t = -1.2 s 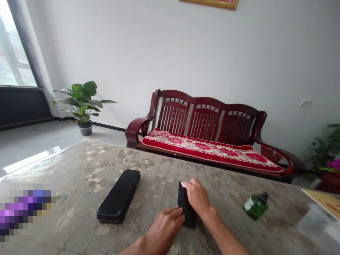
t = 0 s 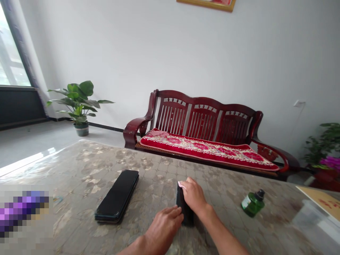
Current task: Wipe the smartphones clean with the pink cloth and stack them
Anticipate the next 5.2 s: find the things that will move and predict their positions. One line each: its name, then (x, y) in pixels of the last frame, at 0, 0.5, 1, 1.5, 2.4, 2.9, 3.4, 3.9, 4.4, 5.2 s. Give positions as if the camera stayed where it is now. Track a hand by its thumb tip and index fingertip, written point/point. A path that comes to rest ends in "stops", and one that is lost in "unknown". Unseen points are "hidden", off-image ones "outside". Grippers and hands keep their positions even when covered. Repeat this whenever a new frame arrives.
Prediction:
pink cloth: (181, 184) (181, 184) (185, 182) (183, 185) (183, 213) (184, 217) (196, 205) (191, 201) (188, 211) (208, 196)
left hand: (180, 222)/(184, 222) (180, 222)/(180, 227) (180, 223)/(181, 227) (179, 222)/(181, 227) (178, 209)/(176, 221) (176, 200)/(193, 190) (171, 207)/(181, 191) (171, 214)/(171, 194) (171, 215)/(169, 194) (175, 206)/(176, 205)
right hand: (183, 186)/(179, 189) (184, 186)/(179, 189) (182, 187)/(182, 184) (186, 186)/(181, 191) (185, 214)/(179, 218) (185, 220)/(178, 217) (196, 209)/(191, 209) (195, 202)/(188, 204) (192, 214)/(183, 213) (211, 202)/(205, 194)

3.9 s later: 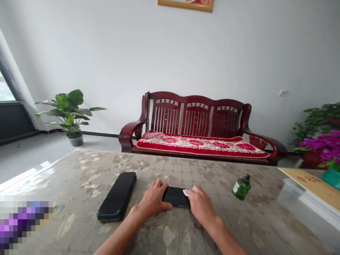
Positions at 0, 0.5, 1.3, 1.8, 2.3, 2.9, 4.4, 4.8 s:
blue smartphone with black screen: (176, 197) (176, 196) (182, 194) (183, 196) (182, 194) (182, 195) (185, 195) (182, 196)
pink cloth: (186, 193) (184, 201) (200, 186) (179, 193) (194, 184) (194, 184) (178, 194) (190, 187)
left hand: (169, 207)/(168, 189) (169, 208)/(166, 189) (172, 199)/(173, 198) (176, 200)/(177, 202) (178, 198)/(178, 198) stops
right hand: (190, 193)/(184, 196) (187, 203)/(180, 204) (202, 190)/(197, 184) (184, 197)/(177, 191) (198, 188)/(192, 181) (198, 189)/(192, 181) (183, 198)/(175, 192) (194, 192)/(185, 186)

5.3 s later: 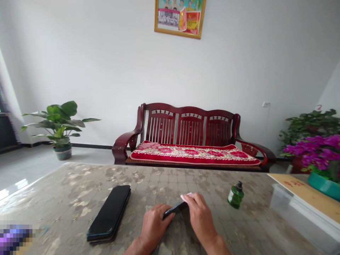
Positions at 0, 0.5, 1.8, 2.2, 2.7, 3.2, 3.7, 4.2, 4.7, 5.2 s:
blue smartphone with black screen: (177, 208) (179, 207) (173, 210) (175, 208) (175, 203) (175, 205) (174, 208) (175, 205) (183, 216) (182, 223)
pink cloth: (185, 197) (195, 194) (181, 196) (184, 194) (189, 201) (185, 197) (182, 200) (184, 197) (191, 199) (185, 200)
left hand: (170, 213)/(173, 213) (169, 210)/(171, 212) (173, 209)/(171, 214) (174, 208)/(172, 212) (170, 206)/(167, 214) (174, 209)/(174, 210) (171, 211)/(173, 209) (170, 210)/(171, 210) (179, 228)/(185, 220) outside/(183, 235)
right hand: (188, 203)/(180, 198) (196, 194)/(192, 193) (184, 204)/(176, 194) (187, 202)/(179, 193) (187, 198)/(183, 203) (188, 199)/(181, 197) (186, 204)/(179, 196) (189, 200)/(182, 194) (191, 197)/(188, 196) (189, 203)/(186, 197)

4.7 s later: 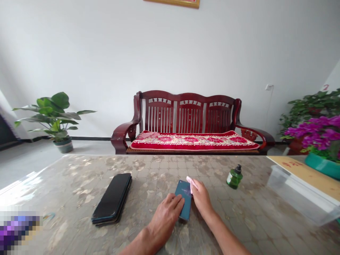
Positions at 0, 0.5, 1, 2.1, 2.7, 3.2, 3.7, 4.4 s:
blue smartphone with black screen: (183, 198) (183, 204) (183, 205) stops
pink cloth: (191, 183) (185, 184) (184, 186) (180, 188) (181, 187) (181, 187) (181, 187) (179, 190)
left hand: (179, 209)/(185, 201) (180, 231)/(184, 214) (185, 228)/(187, 212) (183, 230)/(186, 214) (184, 229)/(187, 213) (184, 230)/(187, 213) (186, 234)/(188, 215) (182, 247)/(187, 221)
right hand: (191, 181)/(188, 180) (189, 186)/(185, 181) (189, 187)/(183, 186) (186, 190)/(180, 188) (186, 189)/(180, 187) (187, 189)/(180, 187) (188, 189)/(182, 187) (184, 195)/(175, 191)

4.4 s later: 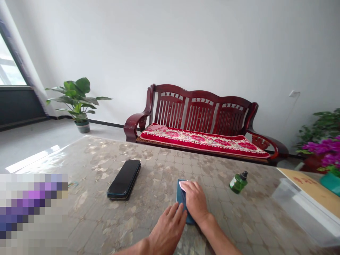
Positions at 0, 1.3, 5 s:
right hand: (187, 189)/(179, 184) (192, 200)/(181, 186) (188, 195)/(178, 184)

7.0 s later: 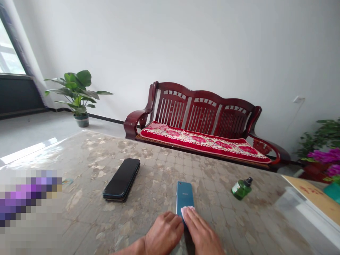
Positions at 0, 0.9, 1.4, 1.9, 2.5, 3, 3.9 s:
blue smartphone with black screen: (185, 202) (184, 203) (185, 205) (182, 202) (178, 198) stops
pink cloth: (186, 211) (185, 193) (187, 212) (190, 213) (187, 202) (182, 201) (186, 194)
left hand: (181, 235)/(180, 234) (181, 233)/(178, 235) (175, 204)/(189, 201) unknown
right hand: (197, 229)/(181, 210) (196, 210)/(181, 194) (200, 228)/(182, 209) (203, 237)/(185, 214) (197, 219)/(182, 200) (191, 217)/(177, 199) (194, 211)/(182, 194)

